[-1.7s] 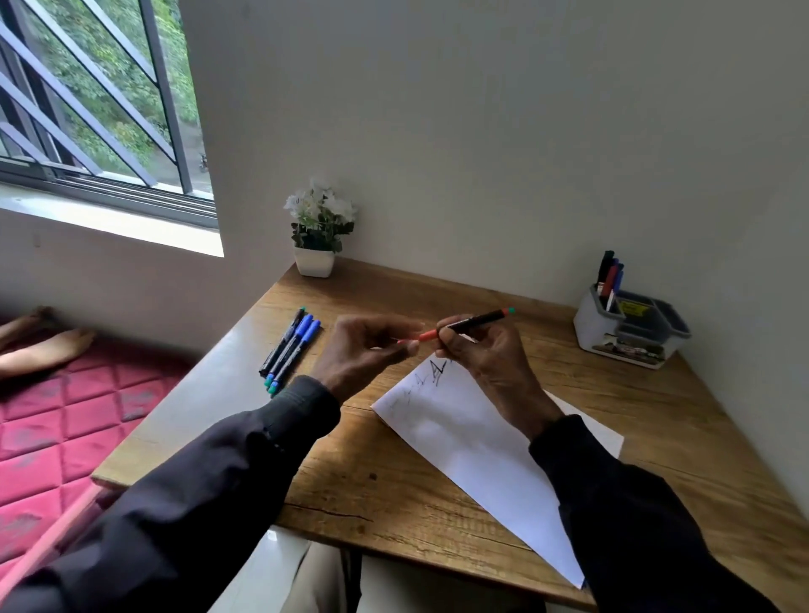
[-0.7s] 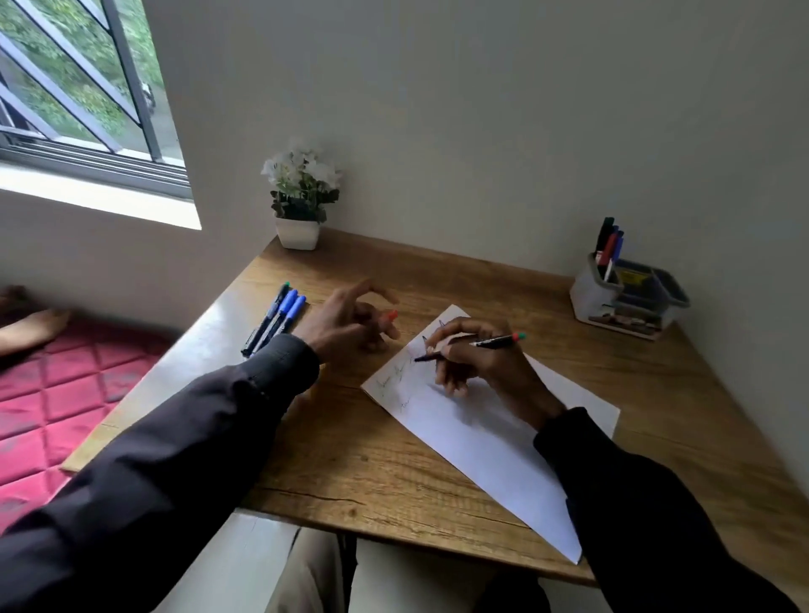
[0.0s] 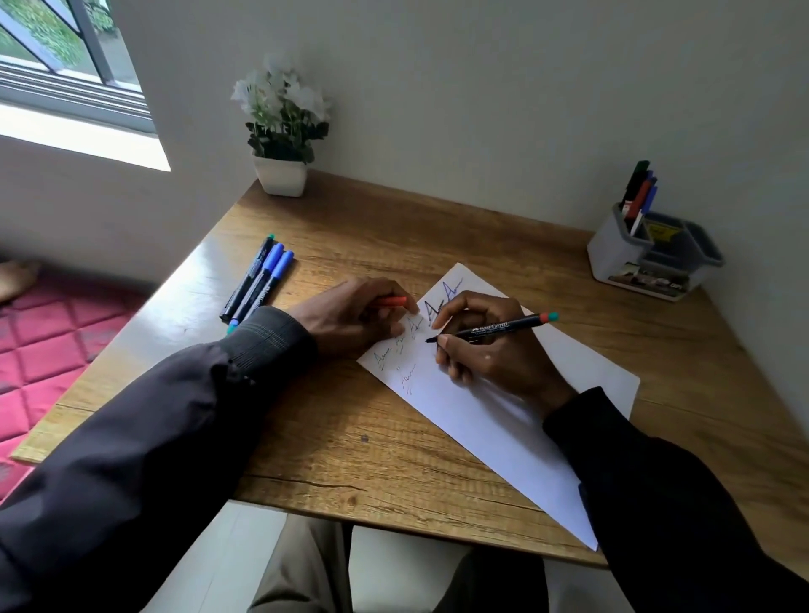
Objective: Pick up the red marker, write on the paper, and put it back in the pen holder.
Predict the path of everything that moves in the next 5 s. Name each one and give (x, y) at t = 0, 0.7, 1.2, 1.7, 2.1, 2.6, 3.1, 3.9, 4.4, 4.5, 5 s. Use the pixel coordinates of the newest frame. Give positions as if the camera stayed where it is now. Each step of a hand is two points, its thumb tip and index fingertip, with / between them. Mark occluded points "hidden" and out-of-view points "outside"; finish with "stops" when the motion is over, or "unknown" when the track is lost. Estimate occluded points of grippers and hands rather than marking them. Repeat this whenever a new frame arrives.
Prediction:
red marker with black barrel: (492, 329) (485, 331) (488, 328) (487, 331) (489, 330) (492, 327) (493, 323) (488, 338) (501, 321) (508, 314) (501, 306)
left hand: (402, 319)/(416, 307) (405, 325)/(417, 308) (404, 325)/(417, 307) (403, 324)/(415, 305) (404, 324)/(416, 303) (405, 324)/(417, 304) (404, 324)/(416, 304) (405, 325)/(417, 305) (404, 324)/(416, 305) (403, 314)/(417, 304) (403, 299)/(414, 298)
right hand: (443, 336)/(443, 335) (434, 352)/(445, 358) (436, 349)/(447, 354) (433, 344)/(443, 351) (436, 345)/(446, 351) (441, 340)/(450, 348) (442, 331)/(451, 341) (432, 357)/(443, 361) (447, 326)/(456, 337) (454, 317)/(456, 324) (463, 300)/(458, 298)

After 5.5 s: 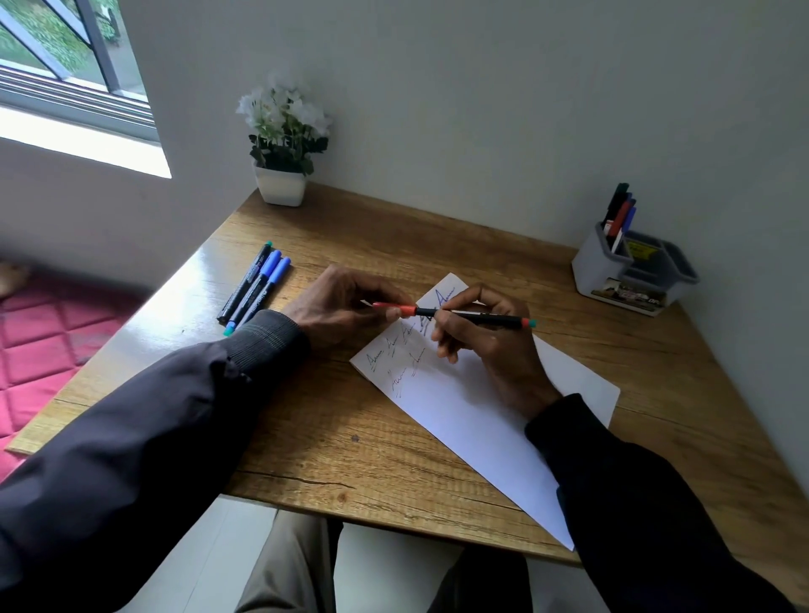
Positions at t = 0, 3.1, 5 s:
red marker with black barrel: (470, 317) (622, 228) (627, 238)
red marker cap: (398, 310) (631, 204) (638, 217)
left hand: (397, 307)/(408, 304) (412, 264)/(410, 263) unknown
right hand: (441, 314)/(442, 313) (618, 241)/(628, 240) (616, 240)/(627, 244)

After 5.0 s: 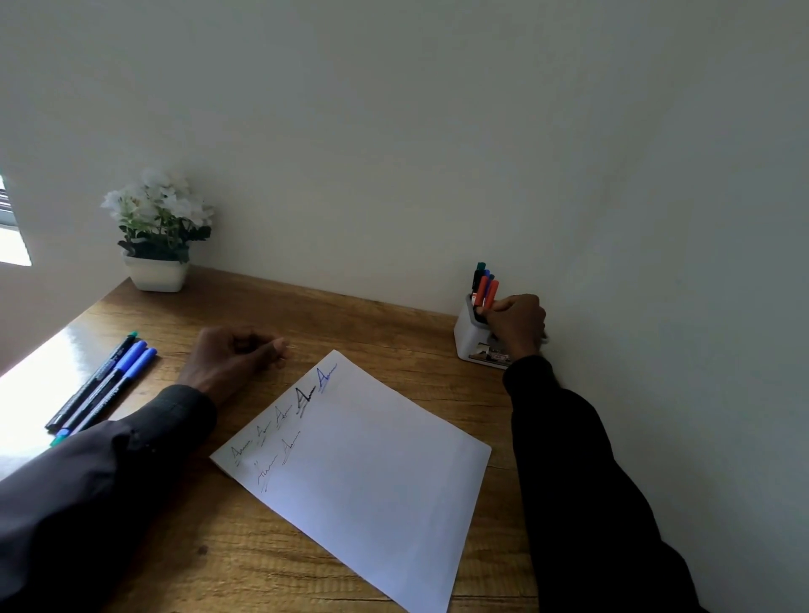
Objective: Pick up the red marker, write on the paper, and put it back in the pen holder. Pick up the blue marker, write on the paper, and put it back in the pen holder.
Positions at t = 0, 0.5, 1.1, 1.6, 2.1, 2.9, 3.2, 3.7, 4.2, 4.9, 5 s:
blue marker with black barrel: (115, 391) (115, 391) (115, 391) (115, 391) (115, 391) (215, 355) (290, 331) (335, 372) (340, 368) (364, 383) (366, 386)
blue marker cap: (142, 363) (142, 363) (142, 363) (142, 363) (142, 363) (224, 371) (256, 374) (285, 378) (284, 379) (265, 383) (266, 388)
right hand: (480, 310)/(489, 312) (481, 305)/(490, 308) (462, 312)/(464, 308) (312, 370)/(314, 370) (170, 393)/(146, 374) (218, 366)/(209, 362) (269, 356)/(263, 346) (310, 363)/(293, 377) (333, 356)/(304, 370) (324, 396)/(318, 400) (318, 401)/(320, 405)

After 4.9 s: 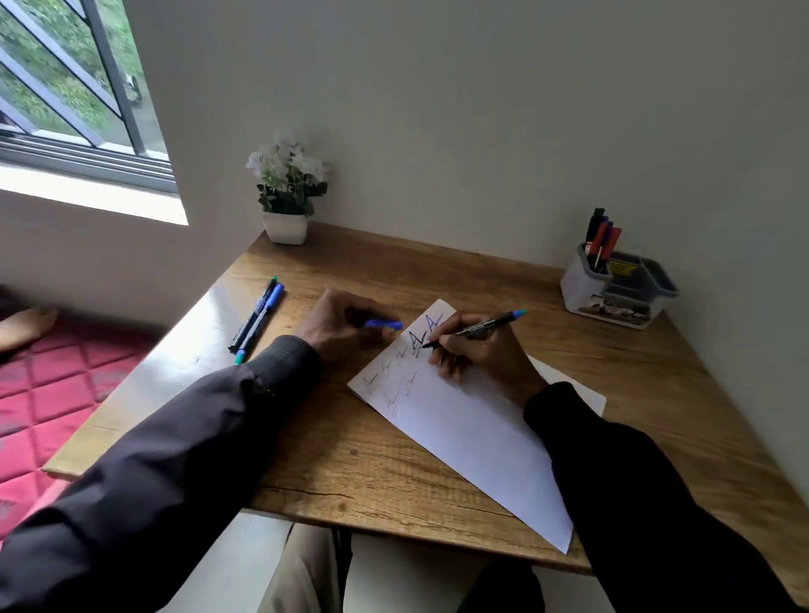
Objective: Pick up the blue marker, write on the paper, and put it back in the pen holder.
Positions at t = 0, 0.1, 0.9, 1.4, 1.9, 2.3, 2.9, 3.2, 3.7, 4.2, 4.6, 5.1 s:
blue marker with black barrel: (477, 329) (478, 332) (474, 342) (478, 340) (478, 339) (478, 341) (480, 337) (480, 334) (476, 346) (479, 342) (489, 331) (490, 323)
right hand: (441, 338)/(435, 341) (436, 342)/(437, 346) (433, 356)/(439, 362) (438, 355)/(447, 360) (437, 349)/(445, 355) (439, 355)/(448, 360) (441, 347)/(448, 351) (441, 342)/(448, 348) (435, 366)/(444, 369) (436, 359)/(446, 364) (447, 339)/(453, 345) (456, 316)/(447, 318)

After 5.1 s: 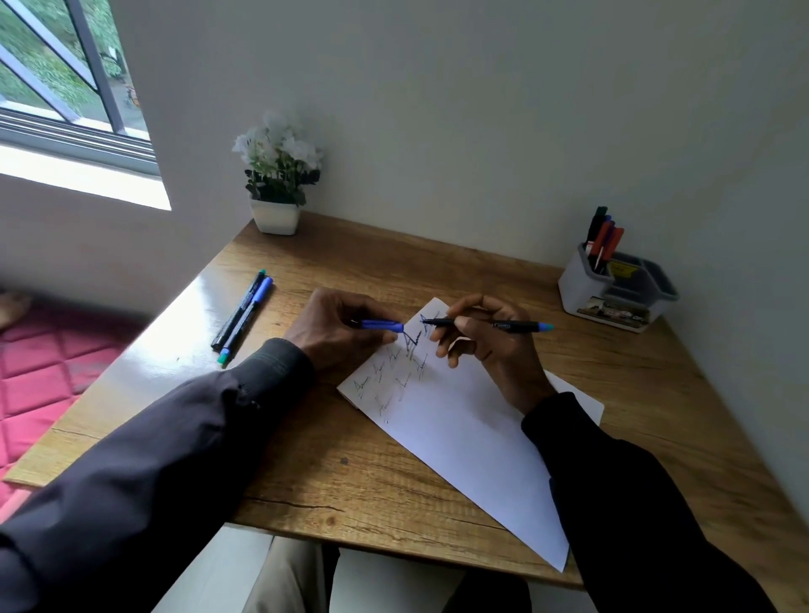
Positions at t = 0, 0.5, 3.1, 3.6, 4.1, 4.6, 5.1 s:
blue marker with black barrel: (489, 325) (475, 326) (612, 252) stops
blue marker cap: (383, 325) (389, 323) (623, 230) (622, 234) (617, 242) stops
right hand: (454, 317)/(444, 319) (444, 321)/(442, 324) (597, 263)/(611, 260) (604, 254)/(616, 258) (600, 262)/(612, 264) (608, 259)/(618, 257) (494, 289)/(499, 290)

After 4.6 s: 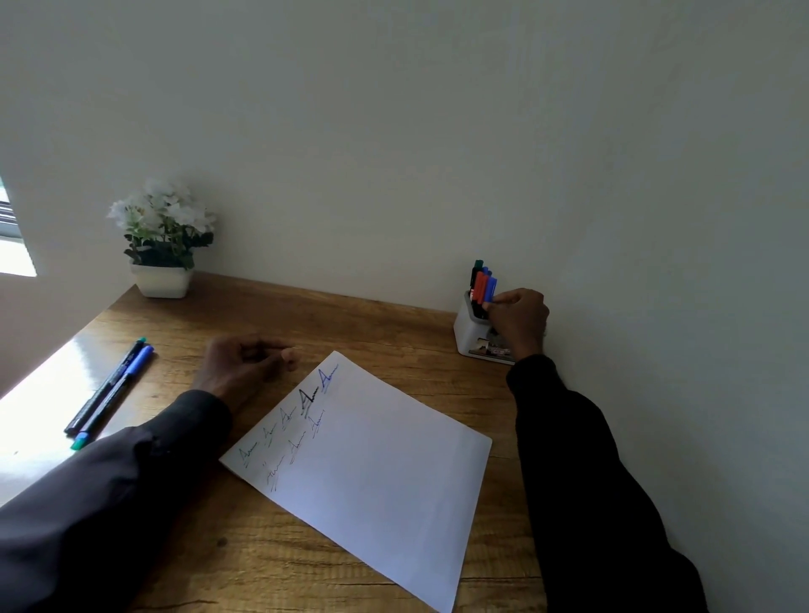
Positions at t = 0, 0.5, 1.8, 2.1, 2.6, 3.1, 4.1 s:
blue marker with black barrel: (114, 396) hidden (149, 413) (221, 353) (315, 351) (403, 330) (384, 377)
blue marker cap: (140, 359) hidden hidden (250, 377) (256, 368) (242, 363) (291, 392)
left hand: (293, 358)/(290, 347) (214, 348)/(219, 347) (24, 401)/(41, 397) (113, 396)/(120, 380) (257, 382)/(261, 364) (221, 369)/(234, 382) (288, 402)/(293, 387)
right hand: (486, 306)/(493, 303) (384, 341)/(387, 342) (140, 404)/(138, 398) (217, 360)/(195, 343) (288, 351)/(286, 357) (389, 325)/(367, 332) (344, 389)/(346, 393)

